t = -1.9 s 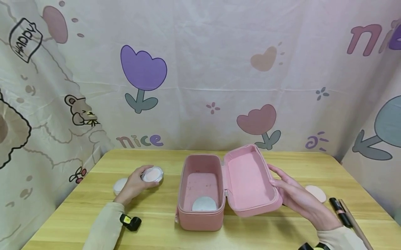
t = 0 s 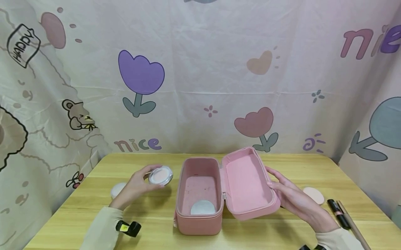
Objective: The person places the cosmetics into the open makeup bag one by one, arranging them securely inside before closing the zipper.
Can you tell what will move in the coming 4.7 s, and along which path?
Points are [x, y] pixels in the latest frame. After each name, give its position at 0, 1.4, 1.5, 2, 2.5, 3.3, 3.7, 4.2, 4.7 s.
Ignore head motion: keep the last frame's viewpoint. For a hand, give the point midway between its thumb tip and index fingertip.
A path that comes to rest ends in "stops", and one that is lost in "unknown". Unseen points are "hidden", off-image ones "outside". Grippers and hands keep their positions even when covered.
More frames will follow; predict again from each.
round clear compact with pale pink powder: [161, 176] [166, 179] [166, 179] [168, 180] [169, 181] [172, 183] [172, 184] [174, 185] [177, 184]
left hand: [157, 177] [162, 179] [162, 180] [164, 181] [166, 182] [169, 185] [170, 187] [171, 187] [175, 186]

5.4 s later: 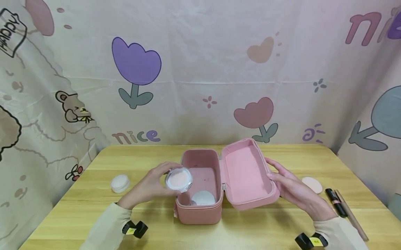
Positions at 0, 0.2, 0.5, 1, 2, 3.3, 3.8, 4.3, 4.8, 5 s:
round clear compact with pale pink powder: [179, 181] [180, 181] [184, 181] [192, 185] [207, 190] [204, 197] stops
left hand: [177, 181] [179, 182] [183, 183] [192, 186] [206, 193] [207, 184] [186, 172] [170, 161] [147, 154] [139, 154]

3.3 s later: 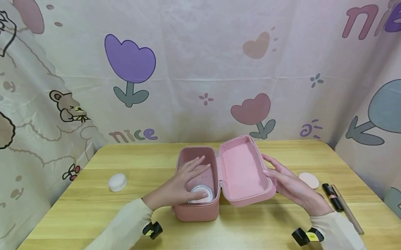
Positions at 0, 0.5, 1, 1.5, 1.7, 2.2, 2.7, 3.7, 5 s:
small round frosted white jar: [117, 183] [117, 183] [117, 183] [117, 183] [117, 183] [117, 183] [117, 183] [118, 181] [122, 175]
left hand: [204, 182] [183, 170] [167, 160] [143, 153] [135, 153] [119, 157] [115, 163] [117, 176] [114, 170]

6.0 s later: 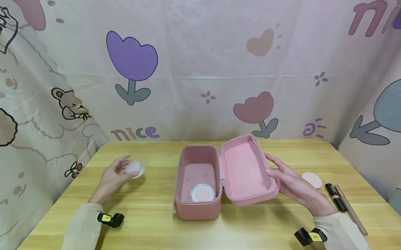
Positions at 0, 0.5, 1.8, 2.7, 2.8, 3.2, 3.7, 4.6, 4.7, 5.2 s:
small round frosted white jar: [135, 169] [144, 167] [155, 163] [168, 166] [169, 167] [173, 170] [173, 175] [188, 180] [189, 180] [198, 184]
left hand: [127, 164] [138, 163] [150, 162] [163, 165] [164, 166] [166, 168] [169, 175] [186, 180] [187, 180] [195, 184]

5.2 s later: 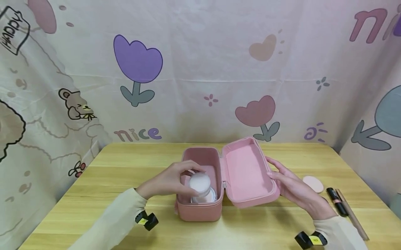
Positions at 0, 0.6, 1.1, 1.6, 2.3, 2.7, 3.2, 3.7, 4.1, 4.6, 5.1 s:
small round frosted white jar: [200, 185] [207, 186] [211, 190] [208, 195] stops
left hand: [197, 185] [205, 186] [210, 192] [210, 193] [204, 179] [185, 165] [178, 168] stops
right hand: [265, 166] [264, 166] [265, 166] [265, 166] [265, 166] [265, 166] [265, 165] [265, 166] [265, 166] [266, 164] [280, 158]

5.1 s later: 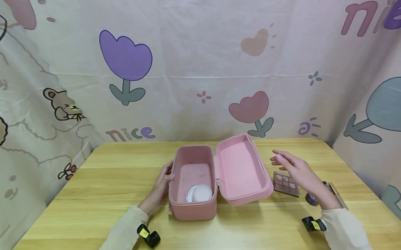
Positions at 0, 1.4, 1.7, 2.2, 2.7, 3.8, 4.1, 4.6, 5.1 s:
eyeshadow palette: [286, 184] [285, 183] [286, 180] [284, 174] [287, 175] [291, 169] [290, 165] [284, 166] [275, 160]
right hand: [273, 154] [281, 184] [281, 180] [280, 175] [283, 174] [288, 166] [289, 163] [282, 164] [272, 158]

